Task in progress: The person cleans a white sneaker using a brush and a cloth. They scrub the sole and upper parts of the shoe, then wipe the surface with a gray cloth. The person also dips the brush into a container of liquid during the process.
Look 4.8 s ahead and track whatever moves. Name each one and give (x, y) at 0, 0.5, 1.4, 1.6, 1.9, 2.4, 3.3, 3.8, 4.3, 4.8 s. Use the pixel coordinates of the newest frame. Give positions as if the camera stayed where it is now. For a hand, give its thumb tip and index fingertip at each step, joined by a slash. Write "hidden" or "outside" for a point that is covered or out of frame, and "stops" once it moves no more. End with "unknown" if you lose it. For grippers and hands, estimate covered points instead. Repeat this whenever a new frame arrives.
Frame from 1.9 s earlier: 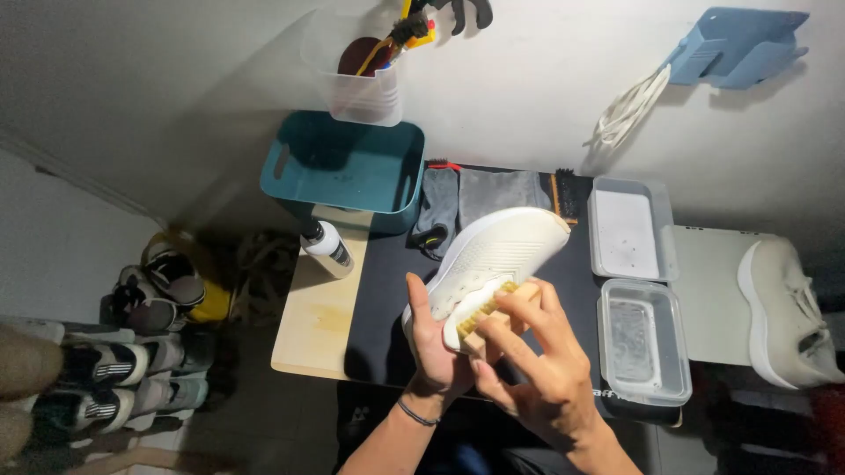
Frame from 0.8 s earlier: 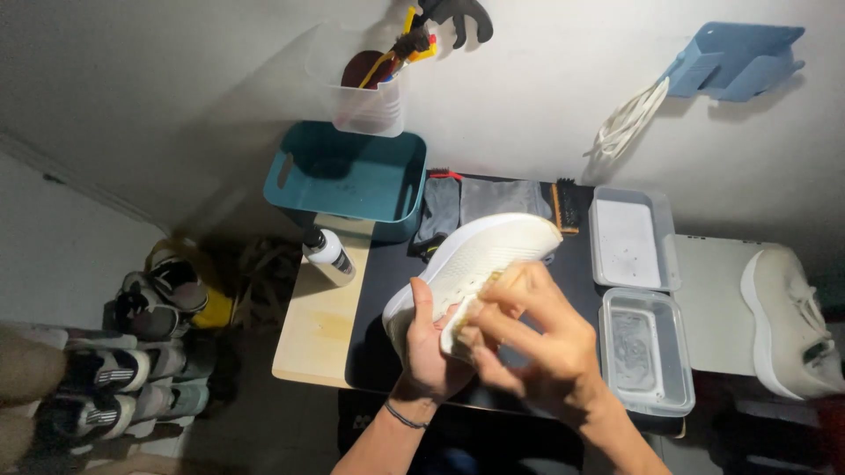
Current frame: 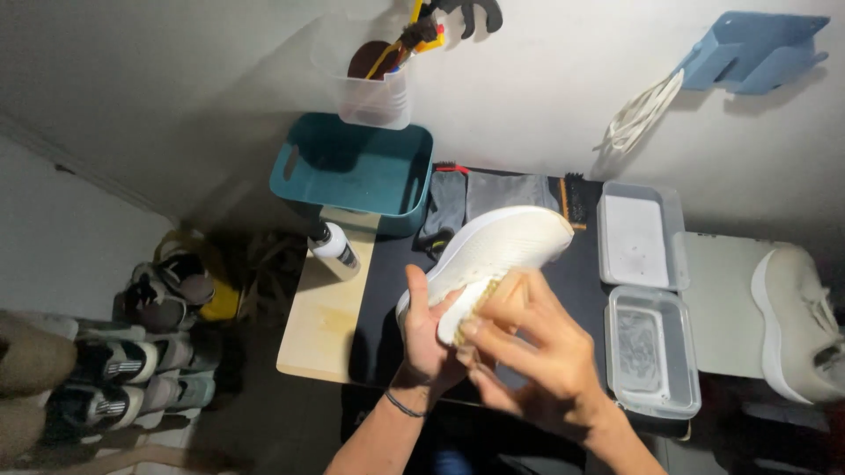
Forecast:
white knit sneaker: (478, 267) (481, 269) (477, 273) (476, 277) (477, 273) (485, 271) (495, 276) (491, 272) (484, 273) (478, 277)
wooden brush with yellow bristles: (488, 306) (481, 338) (507, 312) (531, 294) (508, 327) (502, 357) (543, 308) (505, 333) stops
left hand: (407, 266)/(507, 266) (394, 268)/(501, 270) (428, 299)/(533, 290) (418, 301)/(526, 275) (413, 298)/(512, 272) (413, 290)/(518, 295) (419, 283)/(530, 267) (472, 284)/(535, 312) (466, 288)/(488, 355) (461, 287)/(511, 329)
right hand: (471, 361)/(467, 322) (463, 401)/(456, 367) (498, 338)/(516, 309) (536, 302)/(546, 283) (490, 366)/(504, 342) (493, 422)/(486, 373) (529, 326)/(541, 308) (499, 397)/(489, 345) (496, 403)/(479, 362) (499, 371)/(488, 344)

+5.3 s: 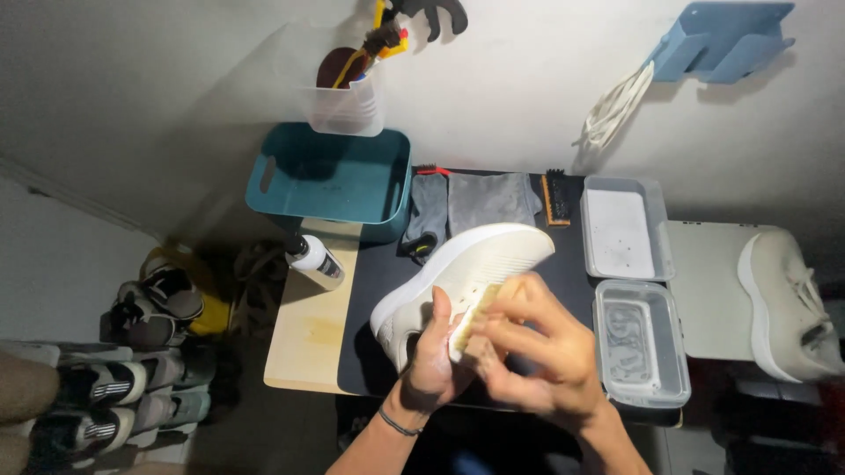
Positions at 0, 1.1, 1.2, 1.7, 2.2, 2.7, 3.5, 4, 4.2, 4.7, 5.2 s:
white knit sneaker: (457, 281) (455, 281) (453, 276) (466, 271) (482, 276) (481, 279) (463, 287) (464, 289) (459, 284) (456, 281) (460, 256)
wooden brush with yellow bristles: (482, 318) (497, 300) (484, 320) (473, 345) (498, 338) (491, 347) (524, 296) (524, 296) (515, 298) (503, 300) (483, 301)
left hand: (434, 289)/(511, 297) (422, 298)/(505, 279) (411, 294)/(503, 289) (400, 285)/(484, 303) (392, 281)/(501, 270) (389, 282)/(498, 270) (411, 316)/(520, 280) (411, 311)/(520, 281) (401, 315)/(501, 272) (387, 309)/(499, 275) (380, 277)/(499, 257)
right hand: (475, 344)/(475, 330) (496, 318)/(503, 292) (471, 351)/(481, 324) (468, 395)/(458, 367) (480, 377)/(480, 353) (482, 401)/(473, 365) (530, 297)/(541, 276) (529, 299)/(538, 280) (519, 301)/(526, 289) (494, 315)/(502, 302) (471, 333)/(478, 314)

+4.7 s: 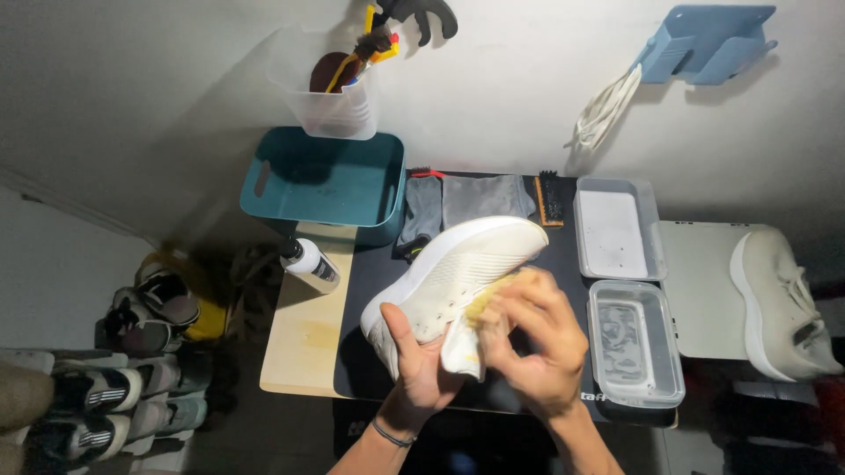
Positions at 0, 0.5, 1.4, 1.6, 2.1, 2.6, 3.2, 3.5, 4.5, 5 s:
white knit sneaker: (449, 281) (453, 256) (470, 247) (470, 247) (467, 241) (476, 254) (492, 283) (491, 295) (490, 303) (475, 295)
wooden brush with yellow bristles: (494, 300) (474, 300) (496, 265) (494, 273) (480, 271) (650, 310) (632, 338) (632, 336) (561, 306) (488, 307)
left hand: (380, 310)/(492, 274) (373, 278)/(491, 256) (384, 251)/(485, 236) (380, 253)/(480, 236) (380, 251)/(480, 236) (392, 240)/(473, 241) (429, 270)/(473, 267) (473, 306)/(485, 302) (472, 303)/(467, 316) (469, 302)/(464, 314)
right hand: (485, 314)/(493, 301) (462, 332)/(469, 313) (487, 290)/(490, 270) (489, 286)/(491, 290) (470, 285)/(466, 284) (657, 318)/(654, 301) (629, 359)/(623, 343) (629, 356)/(625, 341) (559, 317)/(570, 301) (485, 332)/(496, 305)

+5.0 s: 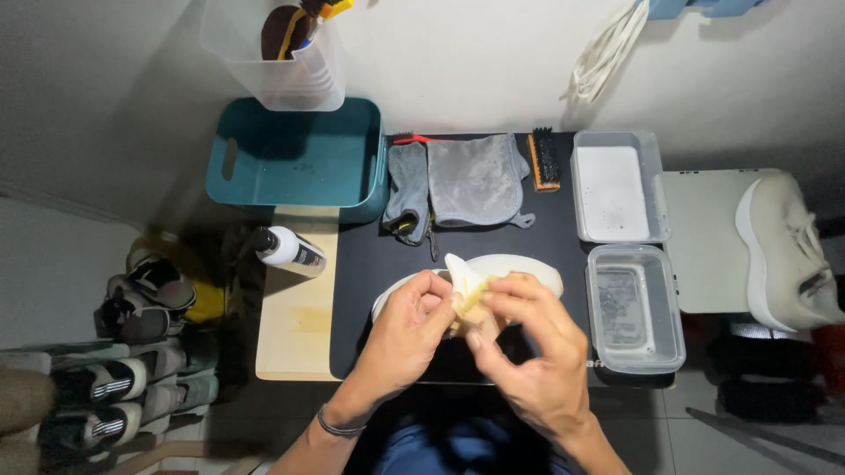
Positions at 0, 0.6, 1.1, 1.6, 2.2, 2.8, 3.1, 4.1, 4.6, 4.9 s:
white knit sneaker: (465, 288) (457, 296) (456, 295) (451, 296) (457, 303) (437, 316) (440, 313) (453, 306) stops
wooden brush with yellow bristles: (478, 306) (486, 292) (487, 288) (466, 275) (474, 254) (454, 279) (457, 275) (481, 297) (488, 298) (489, 291)
left hand: (459, 296)/(455, 308) (453, 296)/(459, 310) (439, 269)/(438, 317) (431, 266)/(482, 282) (450, 286)/(460, 247) (485, 342)/(474, 257) (442, 329)/(460, 252) (387, 306)/(447, 269) (400, 303)/(448, 274) (401, 302)/(450, 276)
right hand: (476, 332)/(487, 303) (485, 302)/(493, 283) (490, 292)/(500, 270) (470, 296)/(475, 270) (477, 264)/(482, 243) (460, 308)/(459, 276) (462, 288)/(464, 262) (481, 300)/(486, 284) (489, 301)/(493, 283) (488, 292)/(494, 274)

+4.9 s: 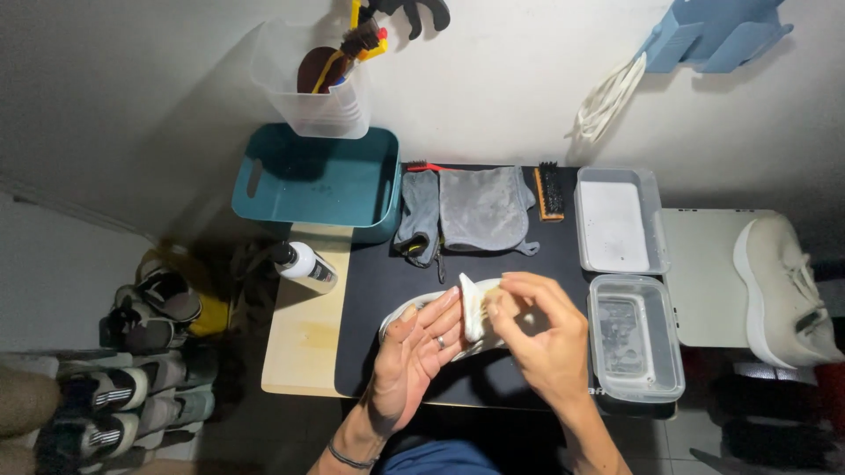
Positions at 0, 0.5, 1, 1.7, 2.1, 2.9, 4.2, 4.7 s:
white knit sneaker: (463, 318) (464, 320) (474, 320) (478, 325) (478, 329) (498, 304) (490, 281) (491, 279)
wooden brush with yellow bristles: (495, 305) (488, 294) (528, 316) (519, 336) (524, 338) (493, 354) (511, 318) (510, 313)
left hand: (412, 311)/(458, 290) (413, 314)/(457, 286) (457, 289)/(487, 303) (457, 273)/(497, 306) (458, 278)/(476, 284) (399, 321)/(460, 294) (408, 404)/(435, 274) (416, 408)/(423, 273)
right hand: (494, 305)/(500, 289) (484, 293)/(482, 283) (538, 315)/(534, 300) (526, 340)/(524, 321) (531, 343)/(531, 321) (478, 394)/(491, 361) (499, 351)/(521, 323) (500, 340)/(522, 315)

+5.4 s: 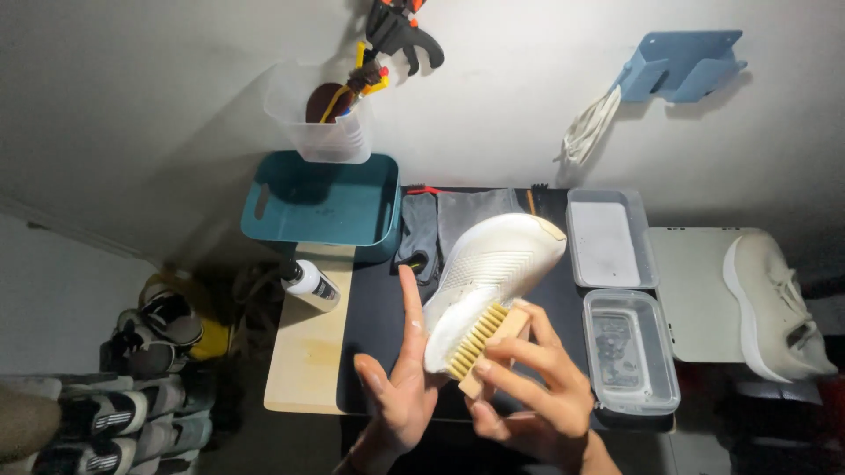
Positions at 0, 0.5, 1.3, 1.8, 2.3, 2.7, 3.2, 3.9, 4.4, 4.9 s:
wooden brush with yellow bristles: (488, 346) (492, 344) (485, 318) (472, 305) (464, 308) (502, 305) (508, 307) (482, 320) (491, 326) (479, 336)
left hand: (351, 353)/(409, 267) (337, 316)/(426, 269) (347, 313)/(453, 279) (355, 313)/(466, 279) (355, 315)/(467, 283) (344, 313)/(452, 273) (338, 317)/(443, 276) (330, 321)/(431, 268) (330, 306)/(427, 263) (335, 305)/(430, 265)
right hand: (480, 399)/(480, 366) (482, 401)/(484, 362) (485, 323)/(495, 302) (463, 321)/(476, 296) (452, 343)/(459, 315) (490, 332)/(501, 309) (501, 325)/(515, 308) (478, 345)/(485, 324) (483, 359)/(494, 334) (474, 381)/(477, 343)

